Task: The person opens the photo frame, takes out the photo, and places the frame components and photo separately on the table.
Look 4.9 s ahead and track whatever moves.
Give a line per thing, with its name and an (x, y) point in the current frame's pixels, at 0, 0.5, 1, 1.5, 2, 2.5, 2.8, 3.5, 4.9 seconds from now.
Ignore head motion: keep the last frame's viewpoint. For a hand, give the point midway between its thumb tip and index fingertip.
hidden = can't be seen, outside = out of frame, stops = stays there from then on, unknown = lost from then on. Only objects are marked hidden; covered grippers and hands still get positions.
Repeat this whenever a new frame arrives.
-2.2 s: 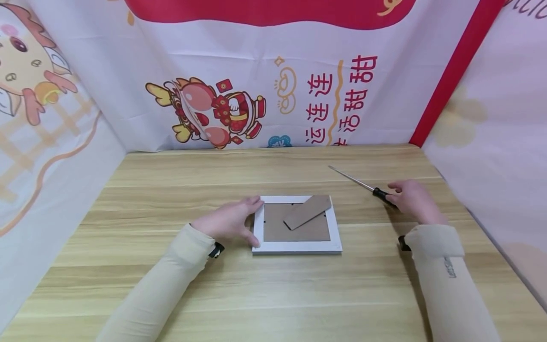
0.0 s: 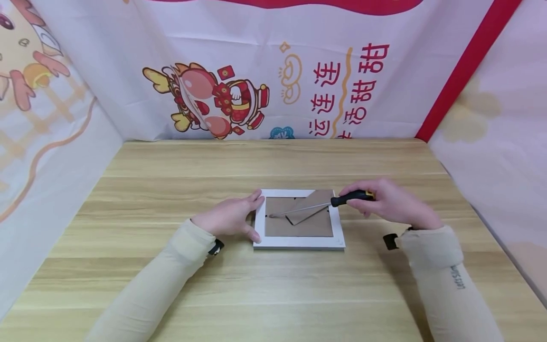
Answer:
black-handled screwdriver: (331, 202) (329, 205) (325, 205) (297, 194) (311, 193) (332, 208) (326, 212) (320, 201) (265, 187)
right hand: (340, 202) (337, 207) (326, 207) (297, 196) (315, 198) (335, 212) (329, 214) (321, 206) (260, 181)

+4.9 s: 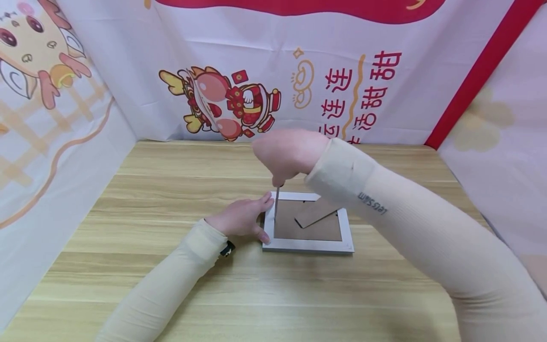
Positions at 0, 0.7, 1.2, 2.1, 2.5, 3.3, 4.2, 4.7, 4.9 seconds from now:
black-handled screwdriver: (278, 189) (295, 186) (285, 188) (287, 183) (282, 188) (325, 153) (384, 185) (383, 199) (383, 201)
right hand: (273, 183) (294, 183) (282, 183) (287, 179) (277, 181) (328, 156) (384, 189) (383, 202) (383, 205)

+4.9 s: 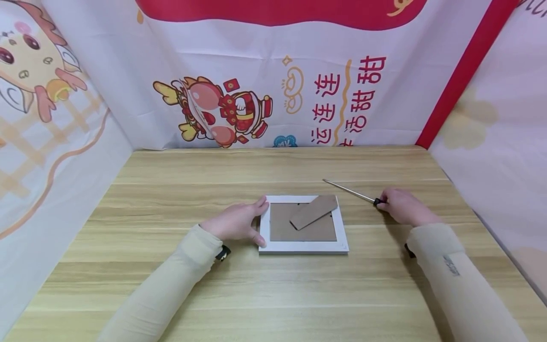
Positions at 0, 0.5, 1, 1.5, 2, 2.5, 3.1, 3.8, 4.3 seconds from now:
right hand: (375, 205) (372, 204) (348, 216) (338, 240) (338, 246) (340, 228) (334, 191) (316, 189) (312, 190)

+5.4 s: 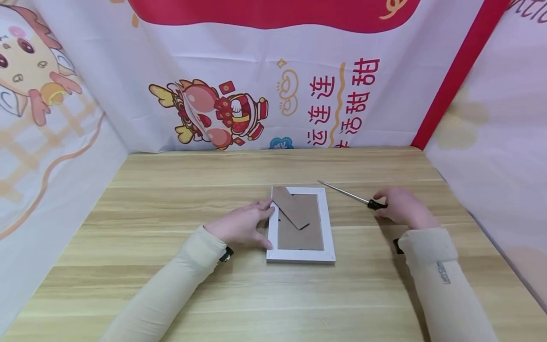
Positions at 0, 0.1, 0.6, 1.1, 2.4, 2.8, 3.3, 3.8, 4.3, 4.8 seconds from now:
black-handled screwdriver: (367, 202) (368, 203) (371, 193) (369, 190) (340, 213) (341, 216) (319, 217) (329, 211) (328, 222) (331, 222)
right hand: (370, 206) (371, 209) (376, 201) (372, 191) (343, 218) (341, 221) (328, 215) (344, 215) (339, 223) (340, 224)

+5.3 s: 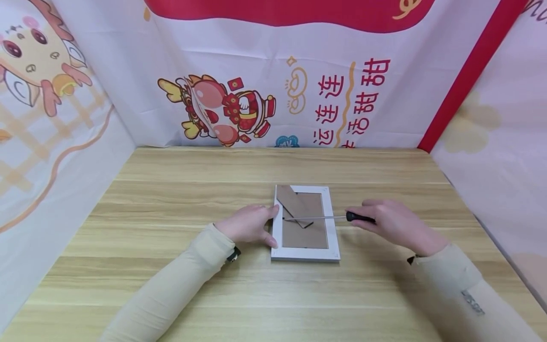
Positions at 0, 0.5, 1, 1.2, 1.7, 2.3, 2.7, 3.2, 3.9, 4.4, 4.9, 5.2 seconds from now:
black-handled screwdriver: (344, 217) (318, 196) (341, 199) (348, 211) (343, 217) (324, 195) (300, 189) (284, 195) (323, 186) (325, 193) (310, 189) (298, 189)
right hand: (344, 219) (325, 201) (342, 207) (348, 215) (342, 219) (326, 202) (303, 187) (278, 183) (327, 193) (327, 199) (315, 193) (298, 187)

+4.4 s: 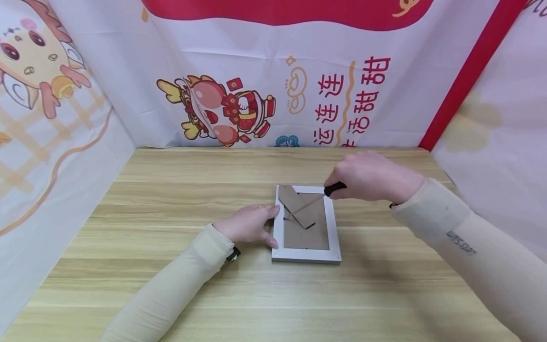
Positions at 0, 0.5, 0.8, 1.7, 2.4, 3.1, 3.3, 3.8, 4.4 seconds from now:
black-handled screwdriver: (325, 193) (310, 190) (298, 190) (281, 198) (308, 184) (299, 186) (292, 189) (280, 199) (280, 206)
right hand: (327, 199) (315, 193) (298, 188) (271, 185) (309, 186) (301, 186) (292, 184) (268, 184) (262, 182)

